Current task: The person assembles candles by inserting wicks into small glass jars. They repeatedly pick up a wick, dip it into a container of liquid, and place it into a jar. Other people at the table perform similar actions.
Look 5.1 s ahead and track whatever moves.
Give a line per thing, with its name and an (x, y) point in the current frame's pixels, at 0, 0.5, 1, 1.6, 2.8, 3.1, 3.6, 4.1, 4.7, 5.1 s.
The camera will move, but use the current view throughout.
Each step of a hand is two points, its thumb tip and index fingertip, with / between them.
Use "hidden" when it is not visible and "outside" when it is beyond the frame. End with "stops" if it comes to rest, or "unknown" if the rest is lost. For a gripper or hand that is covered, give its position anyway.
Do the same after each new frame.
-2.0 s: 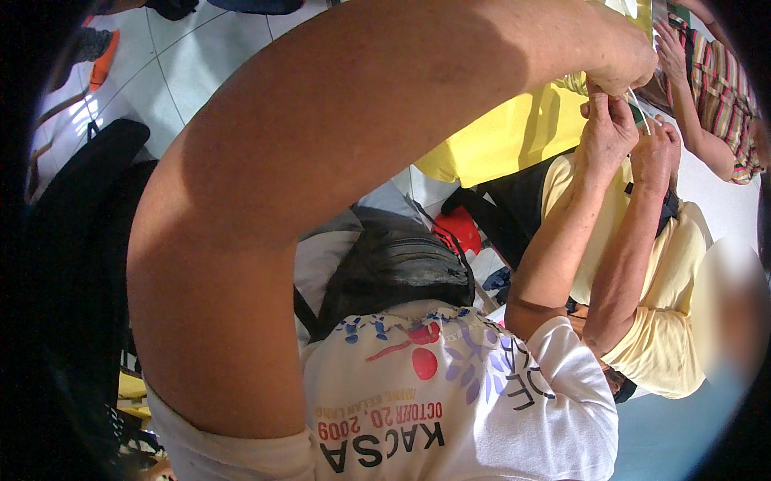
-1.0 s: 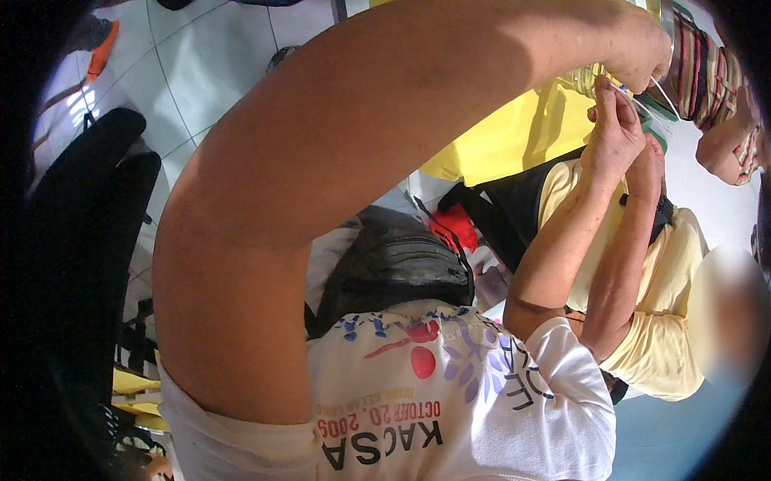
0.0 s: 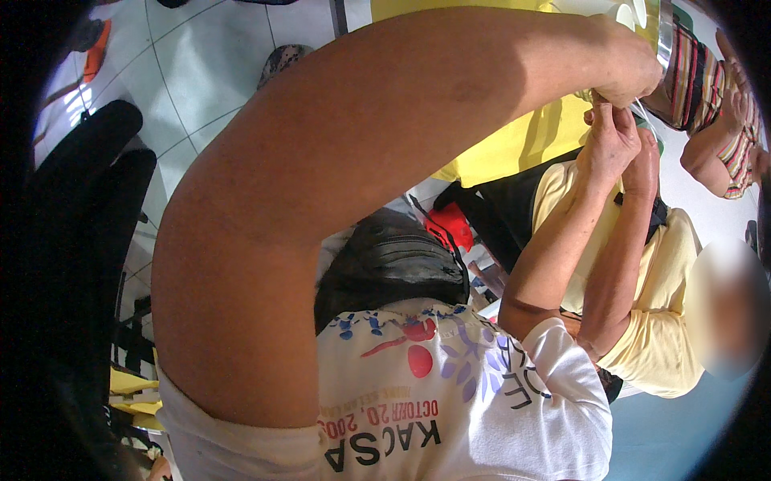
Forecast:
white wick with metal tab: (632, 99) (631, 93) (755, 190) hidden hidden hidden hidden hidden hidden hidden
plain white wick: (641, 109) (694, 112) hidden hidden (736, 109) (732, 99) hidden hidden hidden hidden
thin wooden stick: hidden (648, 85) (752, 169) hidden hidden hidden hidden hidden hidden hidden
left hand: (626, 96)/(625, 87) outside/(599, 6) (753, 176)/(743, 152) unknown
right hand: (599, 90)/(597, 87) (641, 106)/(635, 105) (742, 184)/(738, 180) unknown

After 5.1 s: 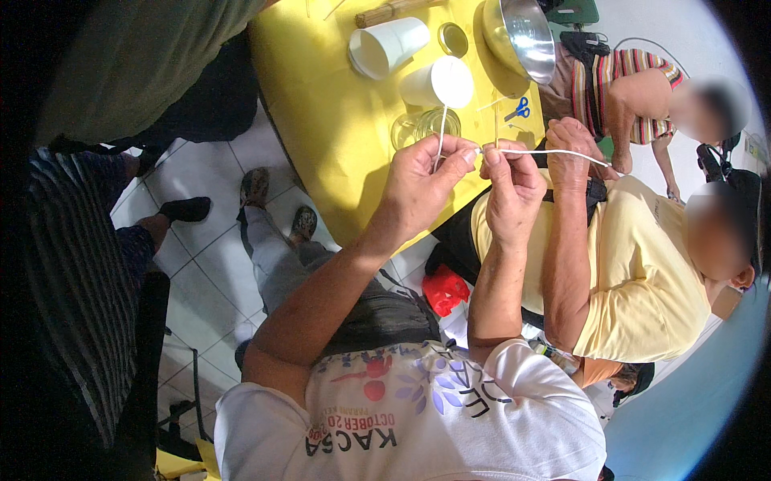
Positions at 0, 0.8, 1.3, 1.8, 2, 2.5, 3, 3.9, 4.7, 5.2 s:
white wick with metal tab: (552, 152) (544, 144) (545, 145) (551, 151) (549, 151) (547, 156) (541, 153) (561, 178) (530, 185) (537, 199)
plain white wick: (441, 135) (443, 122) (439, 116) (448, 114) (444, 120) (442, 125) (442, 125) (446, 136) (446, 158) (460, 166)
thin wooden stick: (496, 135) (491, 123) (494, 121) (491, 127) (493, 127) (490, 131) (490, 133) (492, 148) (495, 160) (497, 175)
left hand: (469, 152)/(473, 152) (474, 141)/(478, 143) (475, 136)/(476, 140) (475, 141)/(476, 146) (473, 140)/(479, 146) (471, 147)/(474, 150) (465, 153)/(469, 146) (475, 169)/(476, 168) (473, 203)/(475, 197) (471, 219)/(467, 218)
right hand: (488, 155)/(488, 149) (484, 145)/(484, 142) (486, 141)/(485, 137) (487, 146)/(488, 140) (489, 147)/(489, 141) (483, 150)/(484, 145) (484, 152)/(484, 145) (492, 169)/(494, 164) (492, 189)/(483, 176) (490, 204)/(482, 190)

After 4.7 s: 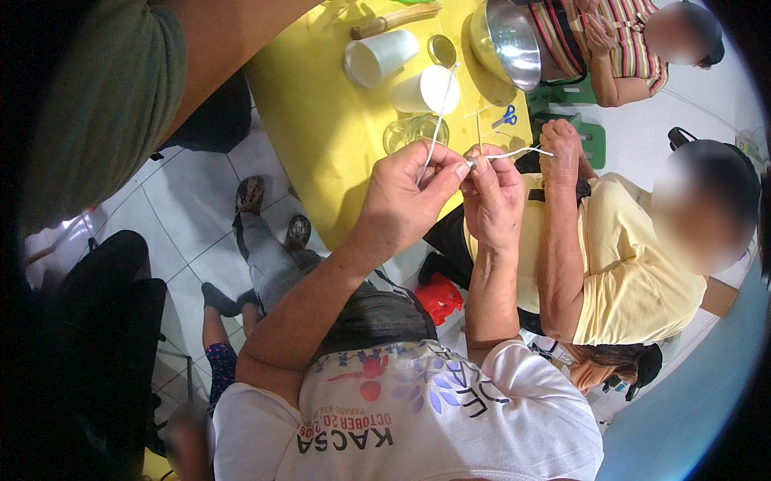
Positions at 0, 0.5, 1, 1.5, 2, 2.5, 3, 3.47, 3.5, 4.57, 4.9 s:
white wick with metal tab: (512, 154) (519, 163) (562, 167) (578, 184) (571, 184) (561, 159) (561, 160) (546, 146) (546, 147) (532, 155) (529, 167)
plain white wick: (436, 132) (448, 135) (452, 126) (454, 120) (453, 112) (447, 110) (444, 97) (435, 101) (435, 101) (423, 129) (419, 133)
thin wooden stick: (479, 135) (482, 146) (503, 141) (509, 142) (503, 135) (502, 126) (496, 121) (481, 112) (481, 113) (465, 126) (466, 132)
left hand: (461, 171)/(463, 167) (460, 183)/(457, 182) (482, 169)/(481, 170) (491, 163)/(487, 164) (481, 159)/(478, 162) (480, 147)/(480, 151) (473, 141)/(470, 143) (463, 133)/(462, 133) (462, 133)/(462, 134) (456, 146)/(464, 145) (452, 148)/(458, 149)
right hand: (479, 161)/(470, 151) (477, 171)/(470, 161) (497, 163)/(497, 157) (504, 159)/(507, 157) (496, 155)/(498, 157) (493, 146)/(494, 146) (485, 140)/(485, 142) (475, 135)/(477, 131) (475, 136)/(476, 132) (461, 149)/(461, 143) (460, 153)/(462, 145)

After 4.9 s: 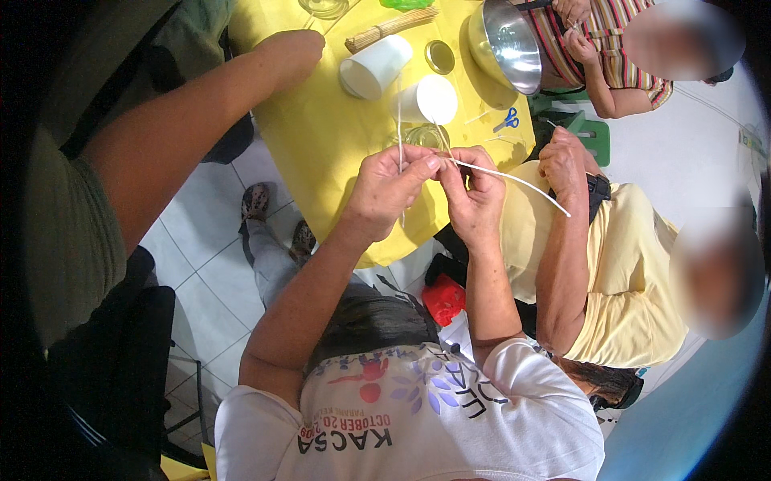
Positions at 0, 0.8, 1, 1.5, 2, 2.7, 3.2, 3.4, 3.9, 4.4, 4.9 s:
white wick with metal tab: (508, 176) (514, 130) (512, 129) (525, 137) (522, 148) (497, 149) (454, 148) (425, 160) (399, 176) (405, 179) (410, 175)
plain white wick: (400, 147) (408, 129) (411, 128) (415, 121) (411, 125) (406, 126) (351, 126) (332, 141) (413, 147) (414, 172) (421, 169)
thin wooden stick: (446, 143) (473, 123) (482, 122) (524, 117) (570, 130) (514, 129) (483, 130) (448, 145) (418, 162) (422, 163) (425, 162)
left hand: (431, 160)/(438, 161) (436, 150)/(438, 147) (440, 150)/(443, 148) (447, 147)/(454, 139) (444, 152)/(451, 144) (432, 154)/(430, 134) (375, 144)/(374, 136) (353, 148)/(354, 143) (389, 170)/(388, 161) (394, 181)/(392, 182) (403, 174)/(398, 176)
right hand: (440, 163)/(442, 156) (465, 143)/(467, 142) (476, 145)/(475, 143) (513, 137)/(514, 128) (553, 150)/(556, 142) (519, 151)/(525, 142) (472, 151)/(477, 144) (439, 160)/(443, 155) (409, 176)/(413, 173) (415, 176)/(418, 173) (419, 171)/(420, 169)

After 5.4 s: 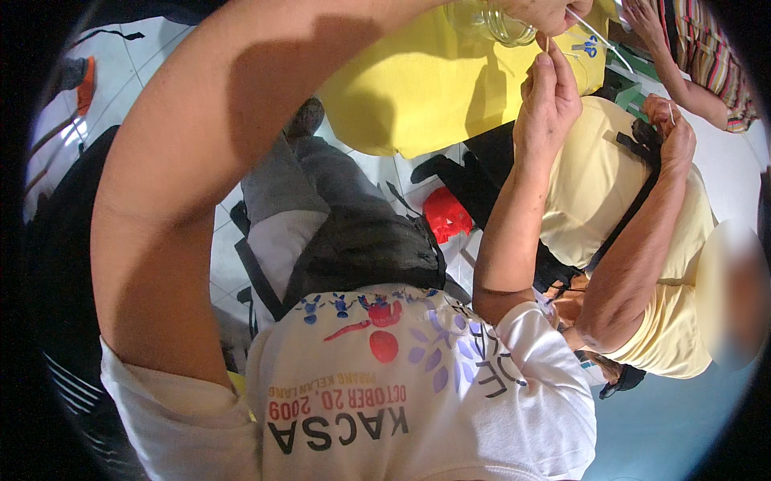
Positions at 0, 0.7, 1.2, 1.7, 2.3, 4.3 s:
white wick with metal tab: (538, 34) (538, 24) hidden hidden (518, 1) hidden
plain white wick: (599, 37) (593, 36) (604, 33) (626, 66) outside (570, 26)
thin wooden stick: (547, 42) hidden hidden hidden (548, 9) hidden
left hand: (549, 19)/(550, 18) (539, 23)/(551, 18) (554, 34)/(554, 18) (589, 40)/(566, 30) (422, 11)/(426, 24) outside
right hand: (544, 58)/(540, 42) (523, 31)/(531, 32) (531, 23)/(538, 25) (557, 33)/(556, 32) (524, 3)/(527, 5) (522, 8)/(526, 10)

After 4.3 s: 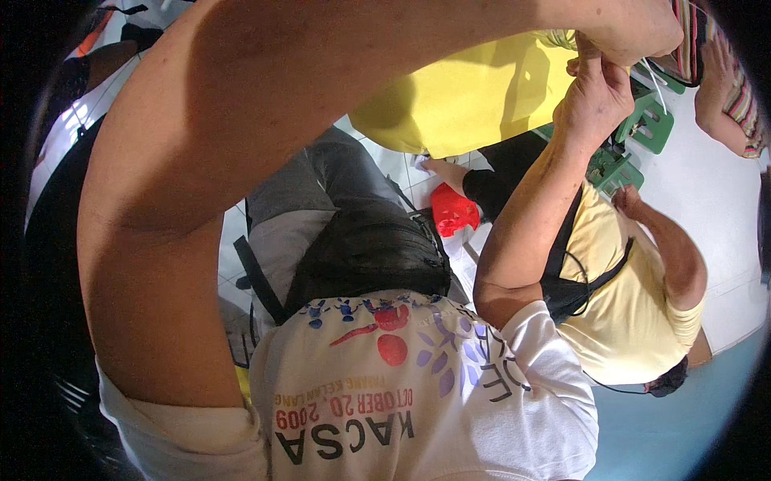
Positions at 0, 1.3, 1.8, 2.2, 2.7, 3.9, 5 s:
right hand: (587, 33)/(588, 35) (693, 70)/(690, 70) unknown

